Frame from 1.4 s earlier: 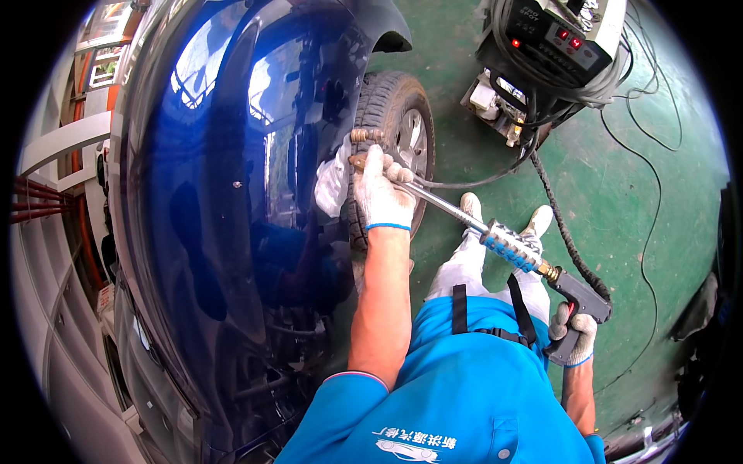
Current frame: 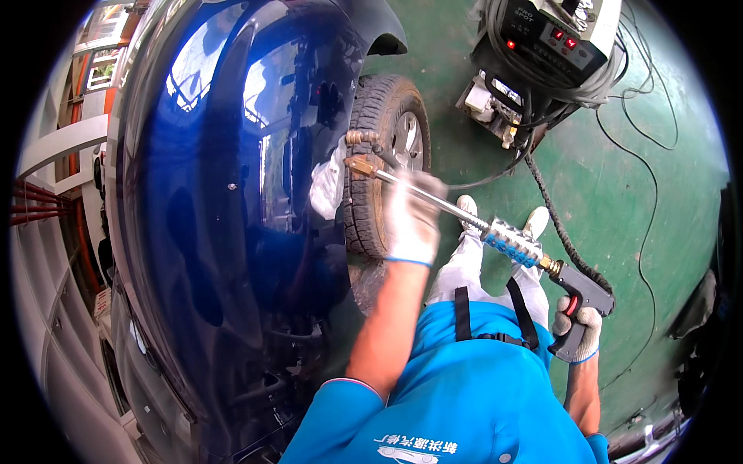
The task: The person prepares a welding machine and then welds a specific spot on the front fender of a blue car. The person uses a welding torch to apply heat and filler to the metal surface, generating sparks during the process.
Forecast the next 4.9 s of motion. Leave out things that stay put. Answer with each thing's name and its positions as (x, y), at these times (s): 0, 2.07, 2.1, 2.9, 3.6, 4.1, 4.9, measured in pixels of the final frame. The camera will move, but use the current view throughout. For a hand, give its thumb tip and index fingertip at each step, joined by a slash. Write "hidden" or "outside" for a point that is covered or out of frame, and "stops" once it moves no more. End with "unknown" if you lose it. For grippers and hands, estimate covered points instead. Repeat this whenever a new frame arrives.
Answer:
slide-hammer welding gun with copper tip: (507, 244) (495, 239) (492, 241) (506, 247) (505, 243) stops
left hand: (402, 172)/(413, 176) (468, 193)/(474, 197) (455, 188)/(462, 191) (348, 154)/(360, 165) (372, 139)/(369, 140) (406, 172)/(421, 175) (362, 140)/(373, 147)
right hand: (584, 311)/(567, 298) (579, 318)/(558, 304) (579, 318)/(558, 305) (576, 321)/(559, 310) (574, 314)/(557, 308) (575, 313)/(555, 298) (580, 308)/(561, 300)

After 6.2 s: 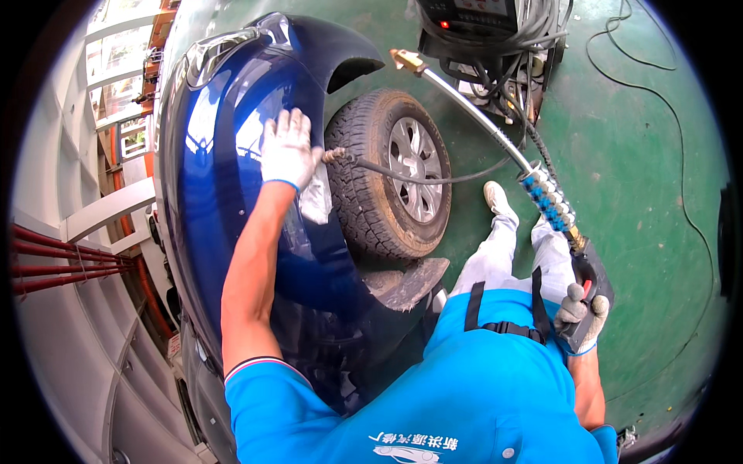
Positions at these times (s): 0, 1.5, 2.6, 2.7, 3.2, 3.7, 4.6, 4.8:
slide-hammer welding gun with copper tip: (543, 195) (476, 254) (481, 254) (481, 255) (475, 250) stops
left hand: (316, 148)/(304, 116) (411, 207)/(418, 210) (447, 217)/(459, 225) (449, 219)/(459, 229) (355, 204)/(368, 205) (338, 187)/(343, 193) (343, 179)/(347, 186) (343, 177)/(347, 187)
right hand: (598, 303)/(578, 277) (577, 320)/(556, 313) (578, 317)/(557, 306) (583, 311)/(562, 298) (586, 306)/(566, 297) (588, 308)/(568, 302) (586, 303)/(565, 297) (584, 306)/(563, 285)

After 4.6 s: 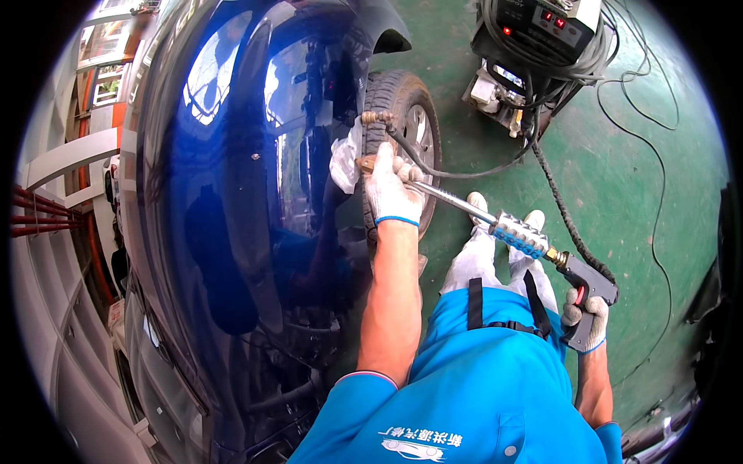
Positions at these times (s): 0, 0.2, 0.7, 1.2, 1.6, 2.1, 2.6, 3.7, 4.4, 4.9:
left hand: (383, 146)/(385, 154) (384, 143)/(386, 155) (492, 189)/(495, 190) (494, 185)/(499, 185) (368, 139)/(380, 144) (375, 145)/(381, 155) (380, 149)/(385, 165) (492, 191)/(494, 193) (499, 190)/(503, 192) (351, 159)/(367, 171)
right hand: (591, 301)/(573, 295) (590, 304)/(570, 285) (586, 303)/(569, 282) (594, 296)/(576, 283) (595, 297)/(579, 288) (595, 297)/(578, 291) (598, 297)/(581, 287) (596, 297)/(578, 277) (600, 292)/(581, 272) (599, 299)/(581, 290)

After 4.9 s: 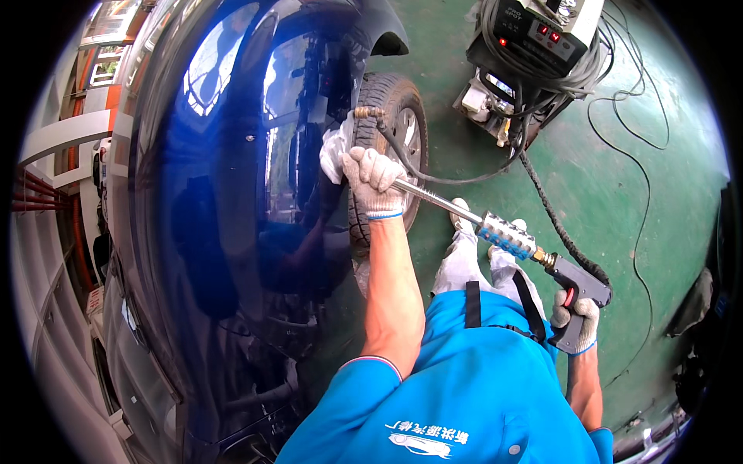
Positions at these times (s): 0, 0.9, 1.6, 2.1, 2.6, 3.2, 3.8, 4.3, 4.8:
left hand: (343, 150)/(358, 163) (371, 142)/(371, 151) (366, 145)/(371, 148) (370, 157)/(381, 160) (484, 197)/(492, 198) (343, 152)/(357, 153) (390, 130)/(387, 148) (371, 135)/(374, 142) (394, 162)/(409, 163)
right hand: (581, 302)/(564, 293) (577, 301)/(561, 282) (574, 302)/(557, 278) (571, 302)/(554, 281) (575, 297)/(559, 277) (576, 301)/(557, 286) (579, 304)/(562, 282) (577, 296)/(558, 275) (577, 292)/(557, 272)

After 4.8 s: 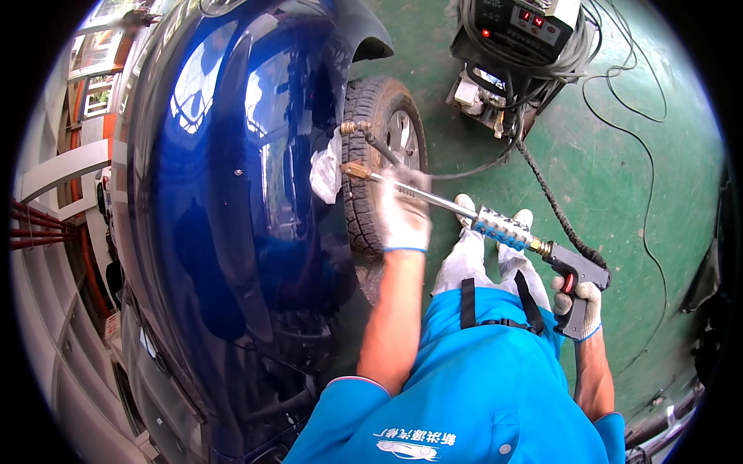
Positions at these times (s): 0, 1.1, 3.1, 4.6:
left hand: (384, 172)/(399, 172) (336, 161)/(350, 173) (430, 170)/(434, 172) (351, 146)/(357, 160)

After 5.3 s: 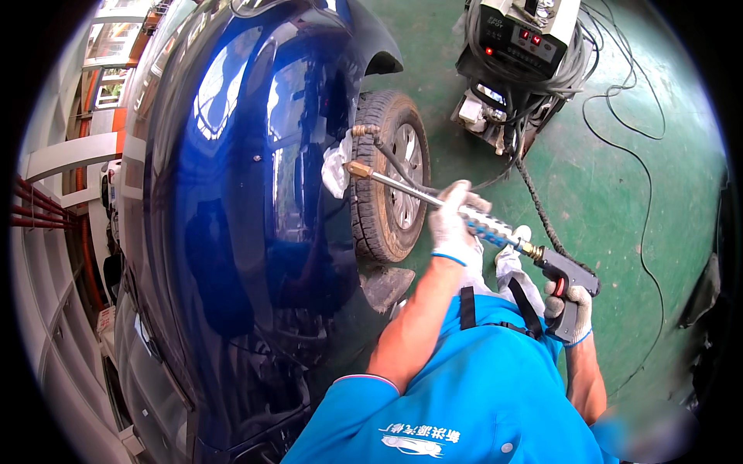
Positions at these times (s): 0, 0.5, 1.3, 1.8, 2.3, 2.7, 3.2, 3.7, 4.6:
left hand: (461, 185)/(464, 187) (379, 157)/(389, 163) (361, 153)/(367, 168) (364, 150)/(364, 157) (364, 152)/(367, 157) (377, 168)/(382, 174) (370, 159)/(374, 168) (367, 160)/(373, 169) (373, 155)/(372, 165)

